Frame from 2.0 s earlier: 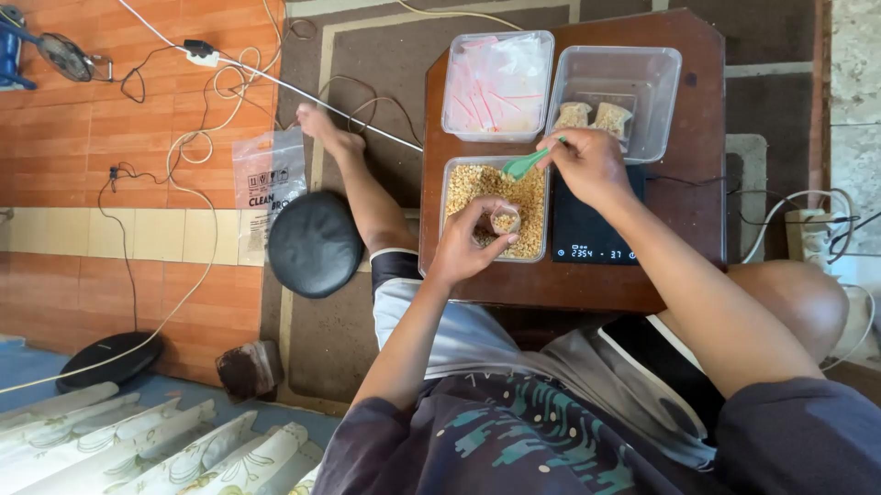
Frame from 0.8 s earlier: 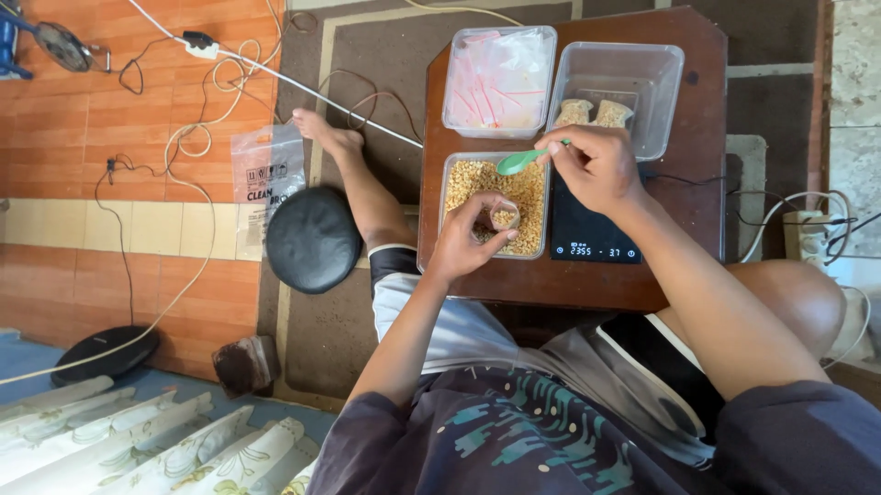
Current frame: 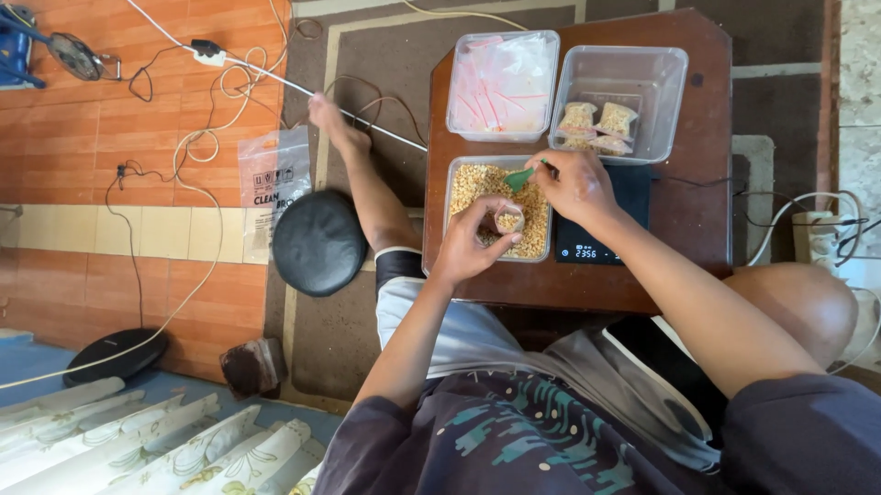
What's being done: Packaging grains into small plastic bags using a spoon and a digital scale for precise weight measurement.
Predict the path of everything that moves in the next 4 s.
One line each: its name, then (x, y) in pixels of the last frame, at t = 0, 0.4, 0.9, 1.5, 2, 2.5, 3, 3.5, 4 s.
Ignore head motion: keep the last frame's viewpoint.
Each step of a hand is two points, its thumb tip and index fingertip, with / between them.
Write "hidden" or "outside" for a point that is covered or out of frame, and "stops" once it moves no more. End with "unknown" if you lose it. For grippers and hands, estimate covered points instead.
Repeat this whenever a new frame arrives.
green plastic spoon: (527, 175) (535, 160) (538, 155) (522, 187) (527, 162) (525, 174) (532, 164) (531, 181) (528, 174)
right hand: (540, 165)/(530, 167) (556, 150)/(544, 154) (566, 137)/(546, 143) (546, 165)/(526, 175) (542, 155)/(532, 155) (541, 161)/(528, 165) (553, 151)/(540, 152) (556, 162)/(541, 171) (546, 164)/(534, 166)

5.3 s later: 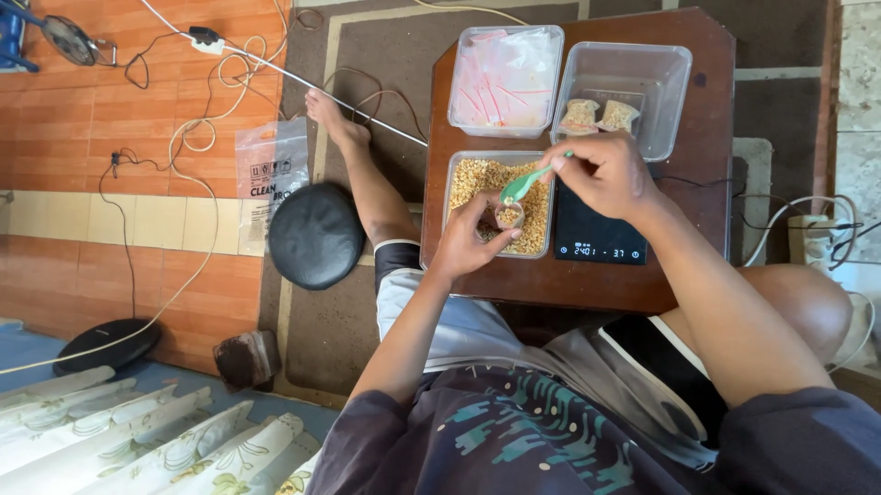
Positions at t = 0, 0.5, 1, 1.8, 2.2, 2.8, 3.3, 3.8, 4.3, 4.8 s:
green plastic spoon: (533, 176) (529, 158) (522, 167) (535, 154) (535, 150) (537, 150) (523, 172) (525, 170) (537, 156) (538, 155)
right hand: (557, 151)/(540, 165) (545, 152)/(536, 155) (537, 155)/(531, 169) (556, 141)/(543, 151) (563, 134)/(544, 143) (556, 139)/(542, 146) (541, 165)/(531, 162) (541, 156)/(529, 162) (554, 146)/(541, 156) (554, 141)/(543, 154)

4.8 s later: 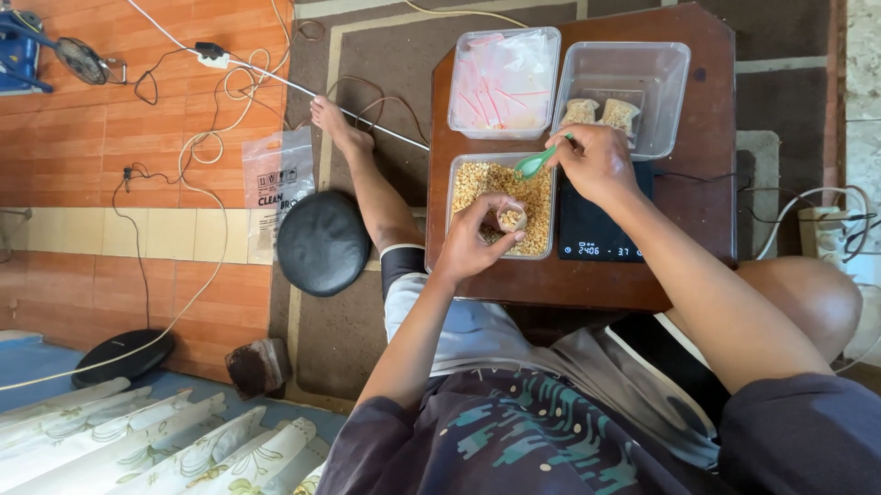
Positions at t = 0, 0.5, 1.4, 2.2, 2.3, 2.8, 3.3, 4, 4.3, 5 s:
green plastic spoon: (542, 157) (532, 178) (521, 177) (528, 167) (530, 164) (540, 154) (528, 179) (531, 173) (541, 153) (527, 172)
right hand: (559, 143)/(547, 156) (556, 153)/(542, 166) (538, 170)/(523, 167) (545, 161)/(534, 163) (549, 156)/(536, 158) (567, 137)/(547, 141) (550, 160)/(535, 168) (556, 151)/(540, 162) (559, 142)/(543, 140) (540, 159)/(533, 168)

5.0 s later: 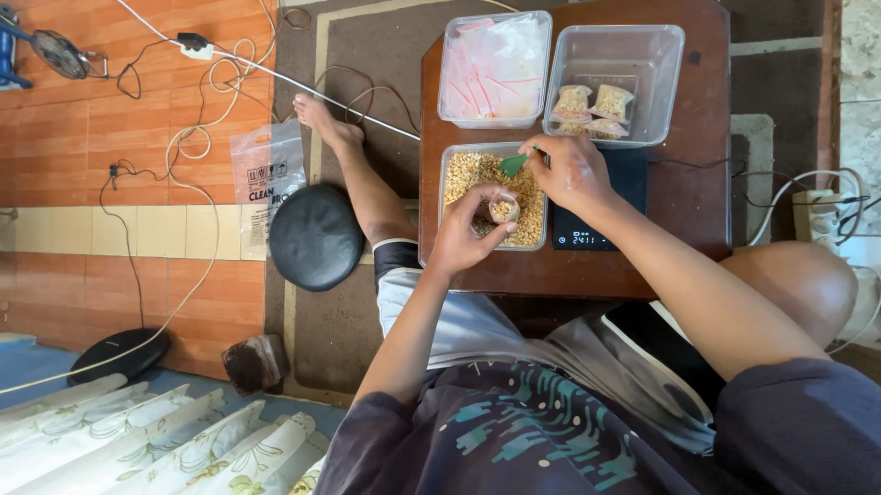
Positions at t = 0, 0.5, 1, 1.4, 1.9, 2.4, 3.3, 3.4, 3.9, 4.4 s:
green plastic spoon: (520, 161) (525, 152) (533, 142) (522, 169) (529, 147) (518, 163) (526, 147) (524, 155) (524, 144) (519, 163)
right hand: (533, 147)/(526, 156) (545, 140)/(533, 143) (561, 123)/(540, 137) (544, 144)/(527, 156) (545, 139)/(536, 144) (534, 154)/(525, 153) (553, 130)/(533, 140) (549, 133)/(531, 142) (542, 132)/(525, 135) (532, 158)/(523, 156)

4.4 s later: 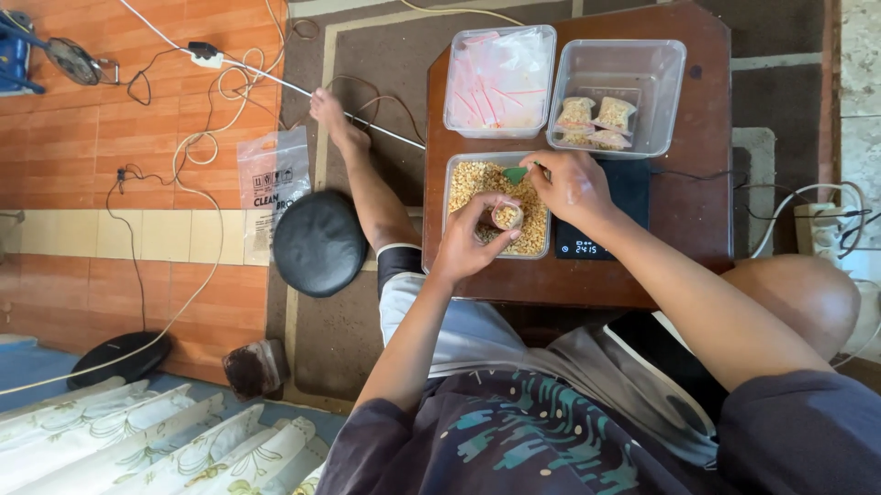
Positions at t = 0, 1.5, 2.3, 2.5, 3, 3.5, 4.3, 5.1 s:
green plastic spoon: (523, 172) (528, 156) (528, 162) (530, 159) (535, 154) (531, 157) (525, 170) (531, 158)
right hand: (537, 167)/(528, 165) (544, 143)/(529, 145) (544, 152)/(534, 155) (551, 149)/(538, 151) (560, 139)/(543, 148) (556, 138)/(538, 148) (540, 158)/(529, 164) (559, 140)/(540, 147)

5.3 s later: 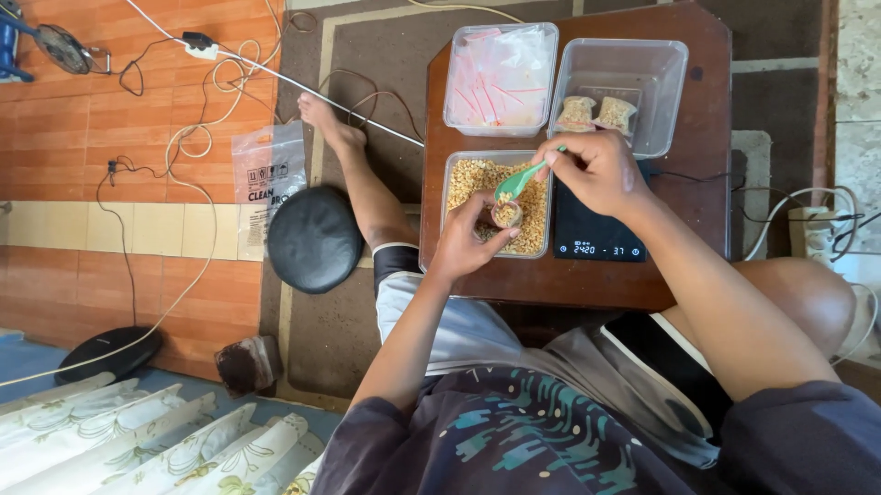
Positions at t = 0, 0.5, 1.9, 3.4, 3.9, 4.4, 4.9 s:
green plastic spoon: (527, 173) (527, 154) (532, 150) (524, 165) (530, 152) (524, 175) (522, 159)
right hand: (553, 151)/(537, 162) (548, 143)/(533, 143) (560, 132)/(539, 139) (542, 153)/(531, 156) (551, 139)/(535, 151) (547, 150)/(529, 163) (538, 154)/(529, 154)

